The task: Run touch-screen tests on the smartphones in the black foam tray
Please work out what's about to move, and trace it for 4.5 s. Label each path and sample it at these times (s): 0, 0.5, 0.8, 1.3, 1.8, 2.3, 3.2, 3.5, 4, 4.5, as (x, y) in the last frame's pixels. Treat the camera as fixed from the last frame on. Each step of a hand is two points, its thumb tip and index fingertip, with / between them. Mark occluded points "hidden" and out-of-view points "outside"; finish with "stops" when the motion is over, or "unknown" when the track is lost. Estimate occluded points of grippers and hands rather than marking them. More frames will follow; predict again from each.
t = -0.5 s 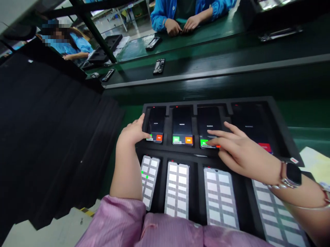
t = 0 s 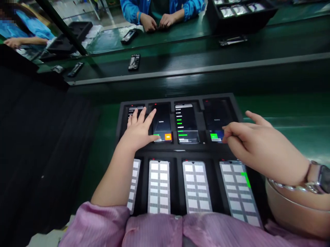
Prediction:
left hand: (155, 136)/(153, 110) (151, 134)/(149, 115) (155, 139)/(152, 124) (155, 141)/(150, 119) (143, 213)/(142, 193) (162, 168)/(162, 152) (155, 159)/(156, 147) (156, 161)/(156, 148) (154, 157)/(154, 145) (151, 155)/(151, 144)
right hand: (230, 135)/(227, 141) (217, 144)/(215, 145) (204, 145)/(201, 133) (209, 133)/(212, 122) outside/(243, 231) (233, 173)/(219, 163) (241, 213)/(223, 200) (248, 238)/(227, 224) outside/(251, 229) (277, 241)/(256, 221)

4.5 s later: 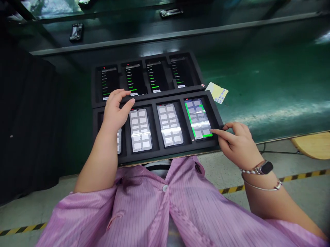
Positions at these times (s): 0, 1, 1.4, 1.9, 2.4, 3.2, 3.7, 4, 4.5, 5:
left hand: (131, 101)/(130, 93) (132, 101)/(131, 94) (133, 101)/(133, 94) (133, 102)/(132, 95) (129, 100)/(128, 93) (123, 98)/(122, 92) (124, 99)/(123, 92) stops
right hand: (221, 134)/(211, 131) (207, 104)/(199, 100) (200, 104)/(191, 101) (202, 101)/(191, 98) (203, 111)/(194, 111) (212, 136)/(200, 133) (217, 132)/(206, 129) (216, 127)/(207, 122) (197, 125)/(191, 123) (208, 118)/(202, 116)

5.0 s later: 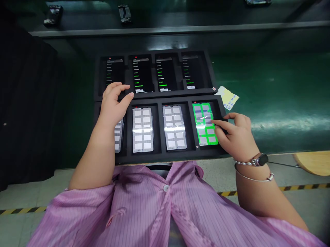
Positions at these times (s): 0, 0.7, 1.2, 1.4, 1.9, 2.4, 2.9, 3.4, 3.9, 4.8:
right hand: (216, 125)/(210, 121) (201, 120)/(194, 114) (213, 116)/(208, 111) (223, 118)/(219, 111) (210, 140)/(202, 136) (198, 119)/(185, 114) (170, 114)/(163, 111) (172, 143)/(165, 140) (180, 151)/(174, 148) (189, 134)/(181, 130)

